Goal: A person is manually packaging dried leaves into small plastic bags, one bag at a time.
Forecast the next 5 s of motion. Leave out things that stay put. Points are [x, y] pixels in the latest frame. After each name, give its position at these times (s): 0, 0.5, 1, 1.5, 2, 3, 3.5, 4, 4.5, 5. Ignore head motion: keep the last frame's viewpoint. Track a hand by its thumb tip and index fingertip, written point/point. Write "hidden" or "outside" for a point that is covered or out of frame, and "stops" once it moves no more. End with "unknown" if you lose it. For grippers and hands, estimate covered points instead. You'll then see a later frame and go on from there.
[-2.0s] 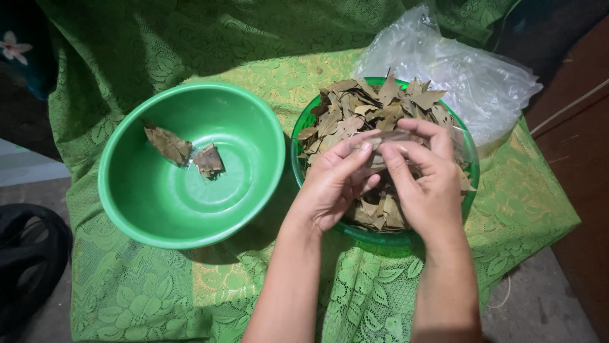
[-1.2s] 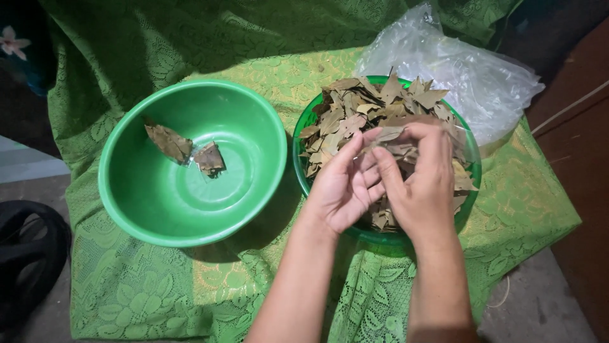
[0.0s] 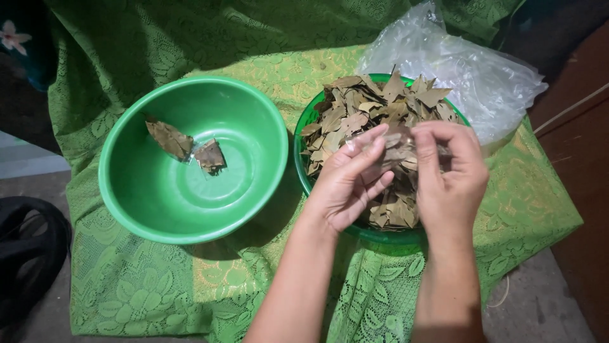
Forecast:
small clear plastic bag of leaves: [381, 148] [385, 140] [342, 122] [344, 126] [371, 141] [374, 149] [374, 147] [373, 141] [363, 134] [338, 125]
small pale dried leaf: hidden hidden hidden [403, 153] [412, 136] [384, 147] [371, 149] hidden hidden hidden
left hand: [382, 141]/[386, 130] [373, 137]/[382, 128] [318, 118]/[333, 124] [316, 120]/[336, 119] [348, 125]/[369, 124] [353, 128]/[372, 126] [355, 128]/[375, 125] [349, 130]/[373, 123] [339, 125]/[367, 122] [314, 120]/[339, 121]
right hand: [424, 131]/[420, 133] [430, 132]/[430, 110] [383, 178]/[380, 162] [411, 151]/[415, 138] [422, 135]/[435, 131] [405, 140]/[401, 142] [395, 143]/[418, 121] [426, 134]/[445, 116] [434, 136]/[433, 112] [369, 185]/[365, 174]

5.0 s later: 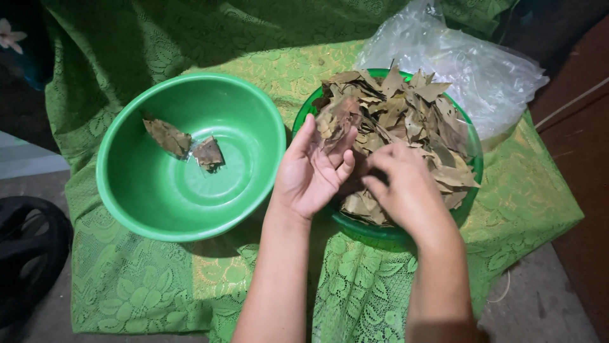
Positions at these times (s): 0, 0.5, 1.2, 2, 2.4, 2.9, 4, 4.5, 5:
small clear plastic bag of leaves: [336, 121] [342, 126] [356, 137] [361, 143] [368, 144] [359, 144] [358, 143] [363, 146] [367, 147]
long olive dried leaf: hidden [420, 122] [426, 133] [417, 143] [410, 142] [423, 144] [425, 149] [412, 150] [394, 149]
left hand: [312, 116]/[337, 117] [321, 121]/[343, 111] [333, 124]/[357, 116] [340, 127]/[362, 122] [346, 128]/[368, 124] [341, 127]/[363, 123] [338, 127]/[358, 122] [344, 125]/[363, 124] [348, 126]/[368, 124]
right hand: [368, 181]/[364, 170] [455, 127]/[470, 123] [460, 123]/[474, 120] [446, 125]/[456, 125] [429, 131]/[438, 126] [455, 126]/[468, 124] [455, 131]/[468, 127] [438, 134]/[449, 130] [408, 138]/[416, 133]

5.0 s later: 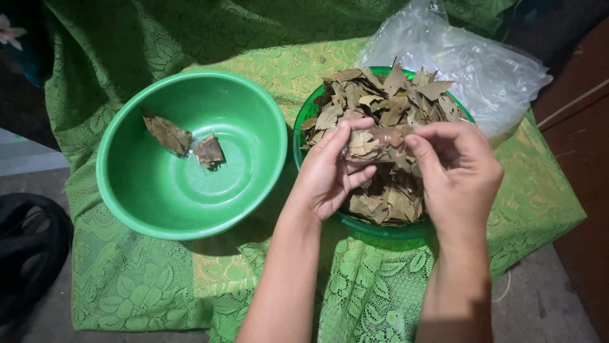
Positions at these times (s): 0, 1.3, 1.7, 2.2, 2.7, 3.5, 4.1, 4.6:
small clear plastic bag of leaves: [370, 146] [394, 146] [397, 140] [349, 127] [346, 129] [360, 138] [373, 153] [344, 131]
broad dried leaf: hidden hidden hidden hidden [391, 133] [452, 125] [413, 138] [427, 131]
left hand: [350, 125]/[371, 122] [387, 150]/[389, 129] [389, 154]/[387, 131] [342, 133]/[342, 105] [327, 121]/[342, 112] [339, 120]/[358, 118] [364, 131]/[381, 134] [326, 116]/[348, 114]
right hand: [412, 137]/[420, 132] [412, 137]/[427, 118] [429, 133]/[444, 115] [403, 166]/[396, 150] [425, 142]/[425, 126] [429, 136]/[470, 111] [417, 141]/[433, 120] [424, 144]/[450, 102]

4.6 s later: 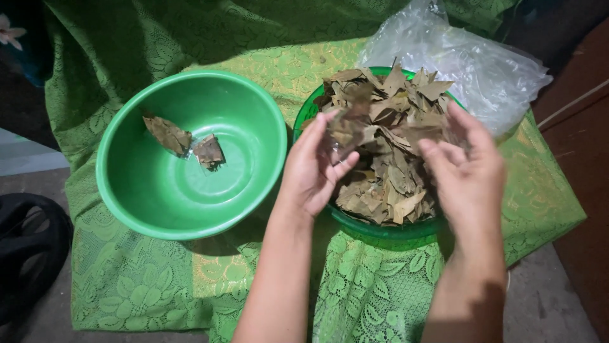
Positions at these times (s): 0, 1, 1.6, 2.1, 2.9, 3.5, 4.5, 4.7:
small clear plastic bag of leaves: [344, 131] [358, 139] [374, 153] [379, 157] [383, 159] [378, 160] [344, 133] [349, 137]
broad dried leaf: [426, 131] [426, 133] [402, 138] [392, 145] hidden hidden hidden hidden
left hand: [325, 117]/[347, 115] [340, 122]/[356, 121] [360, 132]/[376, 135] [363, 132]/[380, 139] [373, 143]/[385, 142] [372, 142]/[385, 143] [324, 120]/[342, 114] [332, 122]/[349, 118]
right hand: [423, 145]/[449, 103] [436, 136]/[466, 105] [421, 143]/[421, 131] [411, 144]/[410, 128] [399, 151]/[419, 135] [388, 159]/[398, 148] [355, 191]/[355, 184] [398, 159]/[401, 152]

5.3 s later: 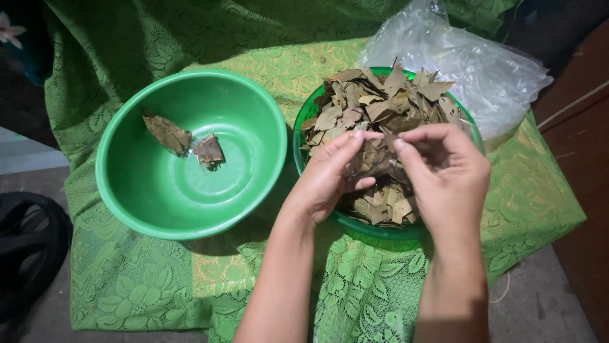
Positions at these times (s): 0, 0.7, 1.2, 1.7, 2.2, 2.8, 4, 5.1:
small clear plastic bag of leaves: [375, 156] [376, 159] [377, 163] [373, 157] [370, 153] [351, 135] [366, 153] [372, 159]
brown dried leaf: hidden hidden hidden hidden hidden hidden [392, 135] [379, 151]
left hand: [364, 134]/[381, 137] [368, 139]/[382, 140] [374, 143]/[384, 146] [365, 137]/[379, 136] [360, 134]/[375, 130] [333, 124]/[344, 115] [358, 135]/[372, 133] [370, 142]/[383, 143]
right hand: [399, 145]/[405, 136] [396, 156]/[389, 149] [399, 153]/[389, 142] [390, 146]/[419, 113] [393, 143]/[411, 119] [374, 194]/[370, 185] [412, 135]/[419, 127] [385, 155]/[392, 132]

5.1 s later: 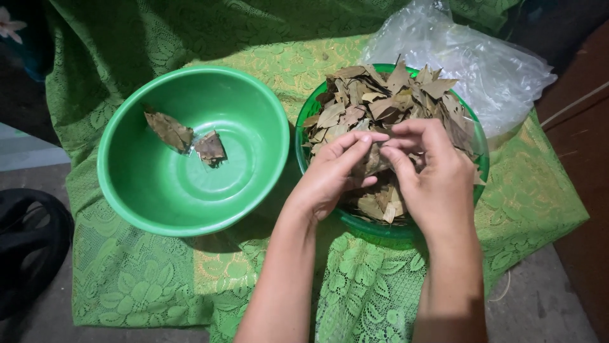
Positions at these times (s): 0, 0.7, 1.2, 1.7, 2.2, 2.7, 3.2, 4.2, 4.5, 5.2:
small clear plastic bag of leaves: [375, 157] [340, 126] [345, 130] [358, 137] [371, 148] [372, 149] [368, 146] [365, 146] [370, 150] [367, 153]
reddish-brown dried leaf: hidden hidden hidden [403, 141] [402, 132] [388, 136] hidden hidden hidden hidden
narrow brown dried leaf: hidden hidden hidden hidden hidden hidden hidden [413, 131] [390, 136] [375, 143]
left hand: [373, 140]/[387, 140] [320, 117]/[336, 111] [327, 118]/[339, 113] [344, 123]/[354, 118] [359, 131]/[373, 130] [359, 129]/[373, 128] [351, 126]/[367, 124] [351, 127]/[370, 127] [356, 127]/[373, 129] [357, 128]/[377, 132]
right hand: [388, 153]/[396, 129] [378, 172]/[372, 159] [375, 167]/[372, 159] [421, 141]/[443, 107] [422, 128]/[431, 124] [404, 131]/[403, 126] [411, 138]/[404, 122] [430, 130]/[451, 123] [407, 137]/[418, 132] [387, 143]/[390, 137]

